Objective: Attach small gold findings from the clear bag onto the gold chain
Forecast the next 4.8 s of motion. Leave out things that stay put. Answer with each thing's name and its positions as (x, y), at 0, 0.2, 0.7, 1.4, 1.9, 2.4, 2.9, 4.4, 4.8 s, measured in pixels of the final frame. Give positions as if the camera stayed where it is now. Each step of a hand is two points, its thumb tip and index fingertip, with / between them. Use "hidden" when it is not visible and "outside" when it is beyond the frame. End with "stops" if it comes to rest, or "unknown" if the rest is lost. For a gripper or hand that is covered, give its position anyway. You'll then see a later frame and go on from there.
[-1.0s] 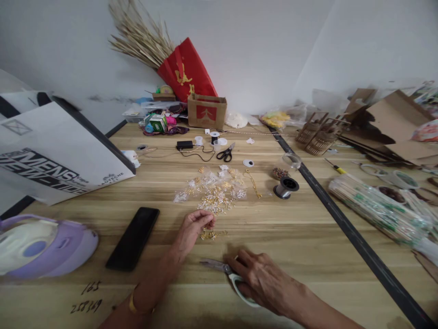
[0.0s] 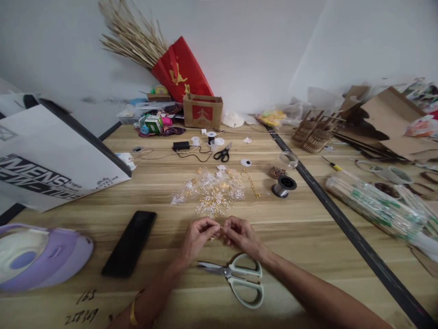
white-handled scissors: (233, 274) (233, 274) (233, 274) (233, 274) (233, 274) (233, 274) (233, 274) (234, 236) (231, 237)
long gold chain with charms: (218, 237) (218, 237) (219, 238) (220, 237) (220, 238) (219, 238) (218, 239) (209, 236) (211, 236)
left hand: (221, 228)/(220, 230) (222, 228)/(220, 230) (223, 230)/(219, 231) (222, 229)/(219, 233) (221, 229)/(219, 234) (223, 230)/(220, 229) (222, 232)/(218, 232) (211, 221)/(208, 219) (213, 224)/(212, 222)
right hand: (222, 228)/(225, 233) (220, 232)/(223, 232) (222, 230)/(224, 235) (222, 231)/(225, 236) (222, 232)/(225, 238) (222, 231)/(226, 237) (224, 229)/(227, 234) (237, 251)/(232, 225) (234, 248)/(228, 228)

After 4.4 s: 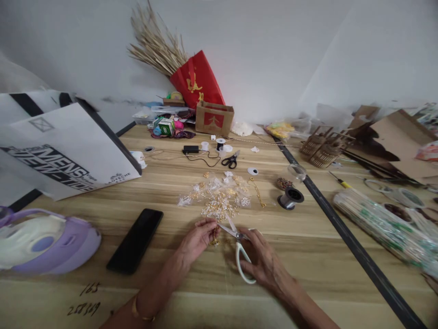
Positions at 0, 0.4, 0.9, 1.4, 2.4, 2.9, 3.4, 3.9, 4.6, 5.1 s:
white-handled scissors: (240, 242) (237, 244) (236, 244) (237, 245) (241, 242) (247, 245) (250, 249) stops
long gold chain with charms: (215, 239) (217, 240) (217, 241) (219, 242) (217, 238) (212, 234) (217, 232) (228, 232) (227, 224) (237, 221)
left hand: (218, 225)/(215, 223) (221, 228)/(219, 226) (222, 230)/(219, 230) (223, 230)/(222, 230) (223, 228)/(221, 226) (215, 217)/(213, 211) (214, 216)/(213, 211) (231, 218)/(230, 212) (225, 201)/(223, 194) (220, 203)/(217, 198)
right hand: (242, 258)/(238, 231) (239, 255)/(234, 233) (239, 254)/(233, 233) (239, 255)/(234, 233) (243, 253)/(241, 231) (250, 253)/(243, 234) (255, 257)/(245, 239) (238, 260)/(229, 234) (233, 233)/(228, 239) (249, 232)/(245, 238)

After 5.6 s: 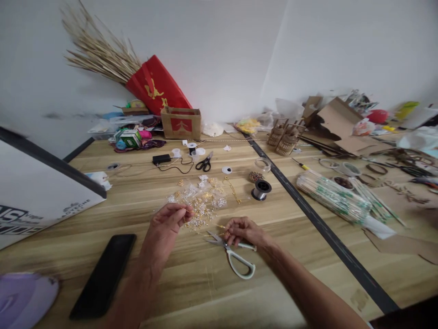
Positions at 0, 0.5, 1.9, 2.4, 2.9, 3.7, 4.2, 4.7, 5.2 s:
white-handled scissors: (231, 249) (231, 249) (231, 249) (231, 249) (230, 250) (244, 247) (268, 253) (266, 257) (265, 252)
long gold chain with charms: (207, 230) (209, 230) (206, 261) (205, 264) (204, 267) hidden hidden (203, 268) (201, 276)
left hand: (186, 211)/(184, 207) (189, 209)/(187, 206) (193, 313)/(195, 317) (198, 318)/(202, 327) (197, 318)/(202, 328) unknown
right hand: (227, 231)/(227, 231) (227, 231)/(228, 232) (220, 227)/(217, 229) (220, 233)/(219, 233) (237, 259)/(234, 246) (255, 249)/(239, 242) (282, 254)/(261, 246) (249, 242)/(246, 243) (218, 233)/(218, 234)

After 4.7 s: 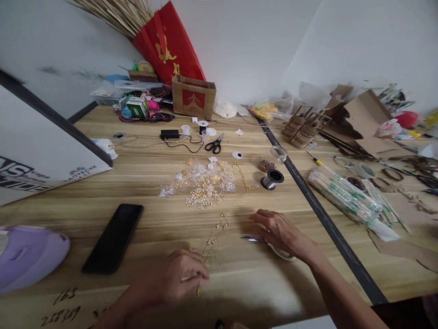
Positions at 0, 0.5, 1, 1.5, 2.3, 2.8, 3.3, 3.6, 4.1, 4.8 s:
left hand: (206, 278)/(210, 282) (215, 215)/(219, 219) (215, 226)/(220, 230) (216, 220)/(219, 221) (210, 208)/(212, 211) (198, 197)/(199, 200) (194, 197)/(198, 194) (195, 200)/(200, 196) stops
right hand: (256, 227)/(252, 227) (225, 214)/(224, 215) (228, 210)/(227, 210) (230, 209)/(228, 211) (229, 206)/(228, 209) stops

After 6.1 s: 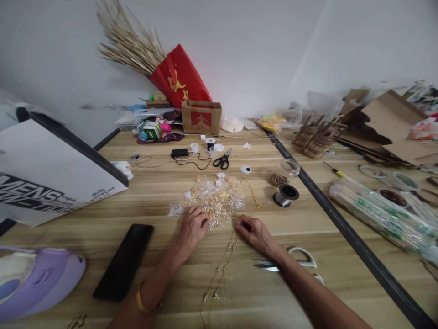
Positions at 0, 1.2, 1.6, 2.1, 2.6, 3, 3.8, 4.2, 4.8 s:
left hand: (208, 219)/(210, 224) (214, 210)/(215, 213) stops
right hand: (238, 226)/(239, 231) (240, 226)/(239, 231) (240, 226)/(239, 231) (239, 226)/(239, 231) (240, 226)/(239, 230) (239, 229)/(238, 231) (268, 219)/(266, 222) (253, 221)/(253, 225) unknown

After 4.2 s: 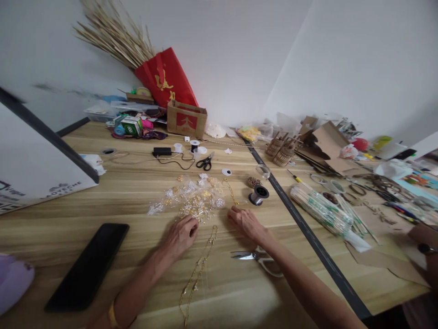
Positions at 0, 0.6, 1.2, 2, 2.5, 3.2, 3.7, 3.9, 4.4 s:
left hand: (194, 228)/(196, 232) (194, 227)/(197, 232) (193, 227)/(196, 231) (194, 226)/(197, 230) (195, 225)/(197, 229) (196, 222)/(198, 226) (203, 219)/(205, 222) (213, 215)/(216, 218) (232, 211)/(234, 206)

